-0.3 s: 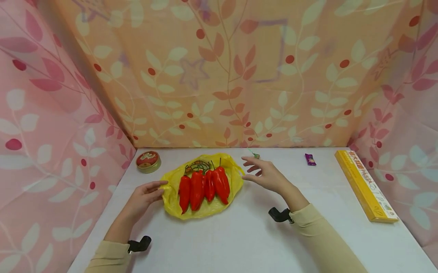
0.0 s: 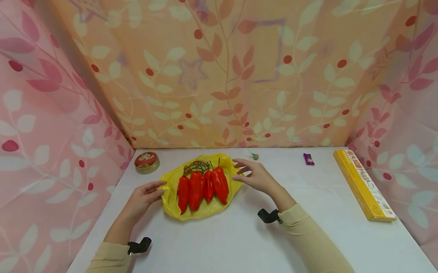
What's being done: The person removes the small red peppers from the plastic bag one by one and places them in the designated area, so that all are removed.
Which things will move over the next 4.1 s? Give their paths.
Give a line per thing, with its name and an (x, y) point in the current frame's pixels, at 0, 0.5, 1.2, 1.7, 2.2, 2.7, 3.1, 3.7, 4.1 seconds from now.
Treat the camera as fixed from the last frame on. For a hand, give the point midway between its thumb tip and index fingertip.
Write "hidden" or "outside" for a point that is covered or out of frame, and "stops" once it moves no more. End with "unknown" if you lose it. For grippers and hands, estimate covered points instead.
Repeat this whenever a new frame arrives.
red pepper: (220, 185) (220, 185) (219, 186) (218, 183) (235, 175) (262, 174) (282, 176) (311, 179) (322, 186)
right hand: (231, 170) (217, 173) (210, 179) (215, 172) (232, 163) (260, 161) (283, 162) (311, 166) (321, 174)

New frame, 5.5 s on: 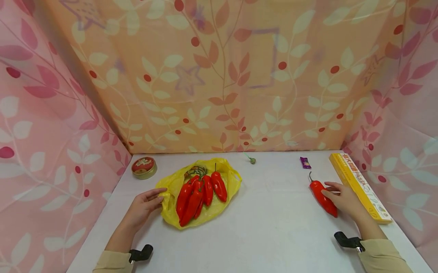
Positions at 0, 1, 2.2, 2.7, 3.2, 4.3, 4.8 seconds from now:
right hand: (323, 189) (307, 176) (266, 178) (252, 181) (237, 182) (197, 194) (191, 195)

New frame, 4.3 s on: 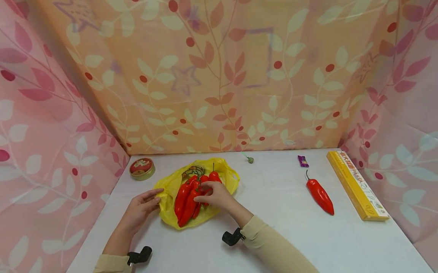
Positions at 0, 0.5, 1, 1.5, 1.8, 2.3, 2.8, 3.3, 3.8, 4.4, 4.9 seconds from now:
red pepper: (190, 206) (189, 207) (203, 199) (228, 193) (240, 191) (258, 190) (277, 195) (297, 196) (307, 198) stops
right hand: (195, 194) (189, 195) (200, 181) (220, 176) (232, 179) (251, 178) (273, 186) (297, 191) (306, 193) (308, 194) (305, 187)

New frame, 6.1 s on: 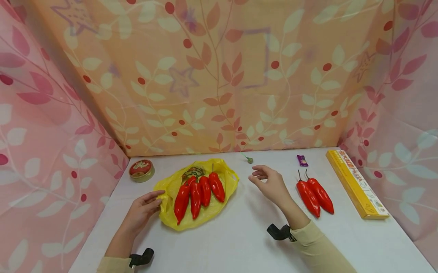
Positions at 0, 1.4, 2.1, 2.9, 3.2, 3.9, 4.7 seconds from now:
red pepper: (217, 187) (217, 187) (213, 188) (221, 188) (234, 189) (270, 189) (295, 199)
right hand: (250, 173) (209, 177) (208, 179) (216, 177) (229, 178) (268, 176) (291, 190)

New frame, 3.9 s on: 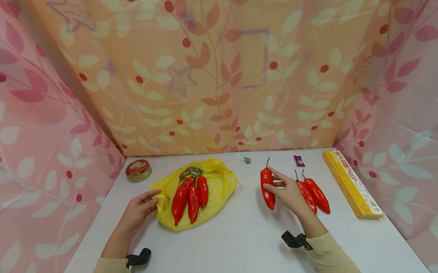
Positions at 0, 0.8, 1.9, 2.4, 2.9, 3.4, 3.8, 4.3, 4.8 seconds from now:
red pepper: (268, 189) (292, 199) stops
right hand: (266, 176) (288, 190) (285, 182) (261, 176) (236, 174) (211, 176) (201, 178) (197, 181) (199, 183)

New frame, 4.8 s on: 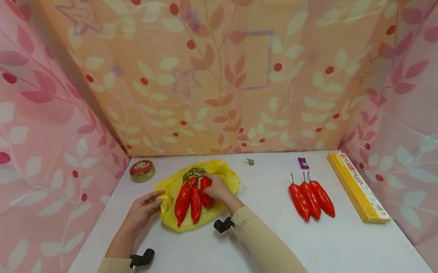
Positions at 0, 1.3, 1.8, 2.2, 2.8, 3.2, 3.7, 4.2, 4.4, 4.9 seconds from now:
red pepper: (206, 193) (230, 190) (256, 192) (270, 196) (285, 204) stops
right hand: (202, 184) (223, 179) (250, 179) (264, 183) (280, 192) (281, 193) (281, 190) (267, 184) (255, 182) (221, 179)

